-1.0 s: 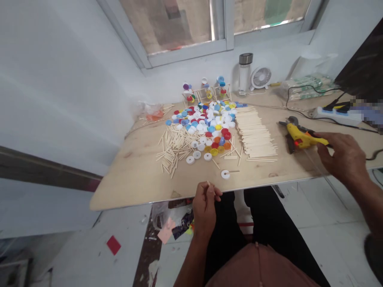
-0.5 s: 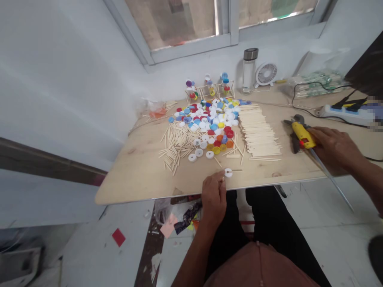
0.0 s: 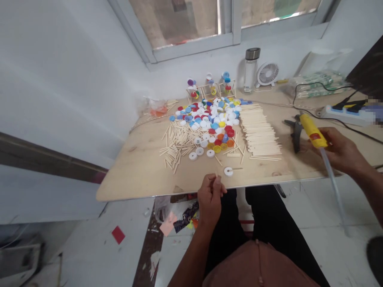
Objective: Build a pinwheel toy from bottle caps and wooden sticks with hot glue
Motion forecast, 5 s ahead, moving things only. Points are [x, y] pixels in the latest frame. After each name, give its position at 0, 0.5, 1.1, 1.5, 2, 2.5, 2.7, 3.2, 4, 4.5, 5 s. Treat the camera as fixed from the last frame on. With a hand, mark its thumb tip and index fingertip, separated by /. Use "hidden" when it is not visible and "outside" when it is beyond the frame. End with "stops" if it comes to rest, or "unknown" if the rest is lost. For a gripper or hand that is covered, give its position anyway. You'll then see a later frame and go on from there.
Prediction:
yellow hot glue gun: [312, 132] [277, 179] [269, 193] [268, 192] [268, 189] [280, 174] [278, 179] [307, 137] [303, 136] stops
short wooden stick: [218, 180] [230, 180] [232, 181] [232, 181] [232, 180] [230, 181] [226, 181] [216, 179] [219, 170] stops
left hand: [219, 179]/[222, 182] [232, 183]/[234, 182] [235, 186]/[236, 186] [235, 185]/[236, 185] [235, 185]/[236, 186] [232, 184]/[233, 185] [228, 183]/[229, 184] [217, 182]/[218, 182] [215, 173]/[219, 173] stops
right hand: [308, 143]/[311, 134] [273, 191]/[267, 188] [266, 199]/[271, 200] [265, 197]/[271, 198] [264, 195]/[270, 197] [273, 182]/[273, 180] [272, 186]/[268, 178] [310, 143]/[307, 136] [310, 143]/[305, 129] [274, 163]/[267, 151] [246, 172]/[239, 166]

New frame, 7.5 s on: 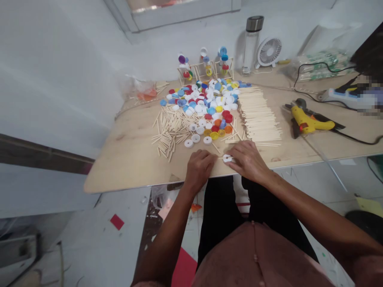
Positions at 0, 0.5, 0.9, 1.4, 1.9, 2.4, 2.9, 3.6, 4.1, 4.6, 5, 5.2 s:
left hand: [215, 159]/[217, 160] [215, 159]/[218, 160] [215, 161]/[218, 159] [224, 169]/[228, 157] [224, 169]/[229, 157] [222, 169]/[227, 155] [224, 169]/[226, 154] [210, 166]/[218, 161] [223, 169]/[226, 160] [230, 174]/[233, 160] stops
right hand: [226, 162]/[226, 156] [227, 162]/[226, 156] [227, 163]/[226, 155] [240, 160]/[236, 157] stops

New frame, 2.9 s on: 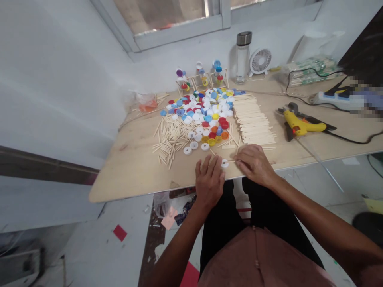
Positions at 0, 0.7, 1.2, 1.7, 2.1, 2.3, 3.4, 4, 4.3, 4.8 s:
short wooden stick: hidden hidden hidden hidden hidden hidden hidden hidden [224, 135] [226, 170]
left hand: [222, 174]/[223, 159] [207, 171]/[214, 166] [220, 174]/[223, 165] [228, 179]/[229, 164] [228, 179]/[230, 165] [228, 179]/[230, 165] [226, 143]/[226, 143] [222, 143]/[227, 141] [221, 145]/[223, 143] [231, 171]/[225, 171]
right hand: [237, 162]/[234, 161] [237, 162]/[233, 162] [236, 162]/[233, 162] [236, 162]/[232, 163] [236, 163]/[232, 163] [236, 163]/[232, 162] [244, 158]/[239, 158] [244, 159]/[239, 159] [244, 158]/[239, 158] [234, 180]/[230, 180]

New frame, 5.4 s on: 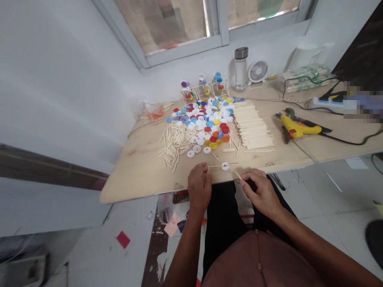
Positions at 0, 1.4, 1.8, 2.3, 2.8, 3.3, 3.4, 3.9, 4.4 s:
yellow hot glue gun: [295, 128] [295, 128] [295, 128] [295, 128] [295, 128] [294, 127] [295, 127] [292, 127] [291, 143]
short wooden stick: [207, 171] [219, 169] [219, 164] [220, 164] [220, 164] [218, 164] stops
short wooden stick: [238, 175] [235, 165] [237, 162] stops
left hand: [208, 172]/[210, 170] [220, 172]/[222, 171] [219, 168]/[222, 163] [218, 168]/[222, 163] [218, 169]/[221, 165] [216, 168]/[220, 163] [215, 167]/[218, 162] [210, 169]/[215, 161] [214, 169]/[217, 163]
right hand: [242, 182]/[241, 182] [238, 168]/[236, 169] [240, 165]/[239, 167] [240, 163]/[238, 163] [239, 163]/[238, 162] [297, 135]/[295, 130] [303, 133]/[303, 126] [298, 133]/[295, 123] [281, 152]/[280, 154]

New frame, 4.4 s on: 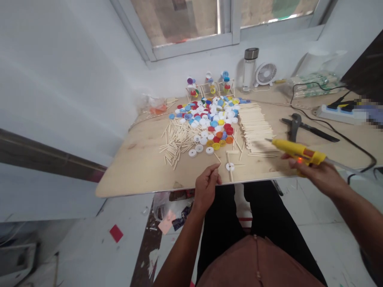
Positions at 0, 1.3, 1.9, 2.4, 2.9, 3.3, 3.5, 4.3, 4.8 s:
yellow hot glue gun: [297, 151] [254, 184] [253, 184] [259, 175] [266, 162] [265, 164] stops
short wooden stick: [218, 166] [225, 170] [225, 170] [223, 168] stops
left hand: [216, 171]/[220, 165] [222, 175]/[225, 172] [222, 175]/[225, 172] [220, 174]/[223, 170] stops
right hand: [287, 159]/[286, 160] [250, 187]/[256, 190] [250, 188]/[256, 189] [255, 180]/[260, 182] [258, 170]/[255, 168] [257, 174]/[254, 171] stops

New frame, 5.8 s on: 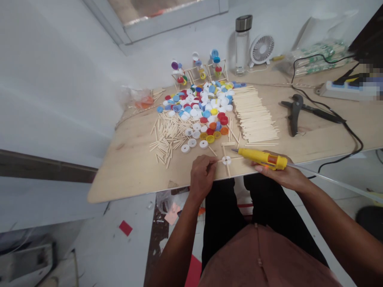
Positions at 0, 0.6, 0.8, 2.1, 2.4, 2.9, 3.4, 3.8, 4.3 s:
short wooden stick: [236, 158] [236, 158] [236, 158] [236, 158] [236, 158] [236, 158] [236, 158] [230, 159] [222, 161]
left hand: [215, 164]/[219, 164] [214, 164]/[219, 164] [214, 164]/[219, 163] [216, 169]/[225, 161] [217, 169]/[226, 162] [216, 168]/[226, 161] [227, 161]/[230, 160] [238, 158]/[238, 162] [220, 165]/[221, 163]

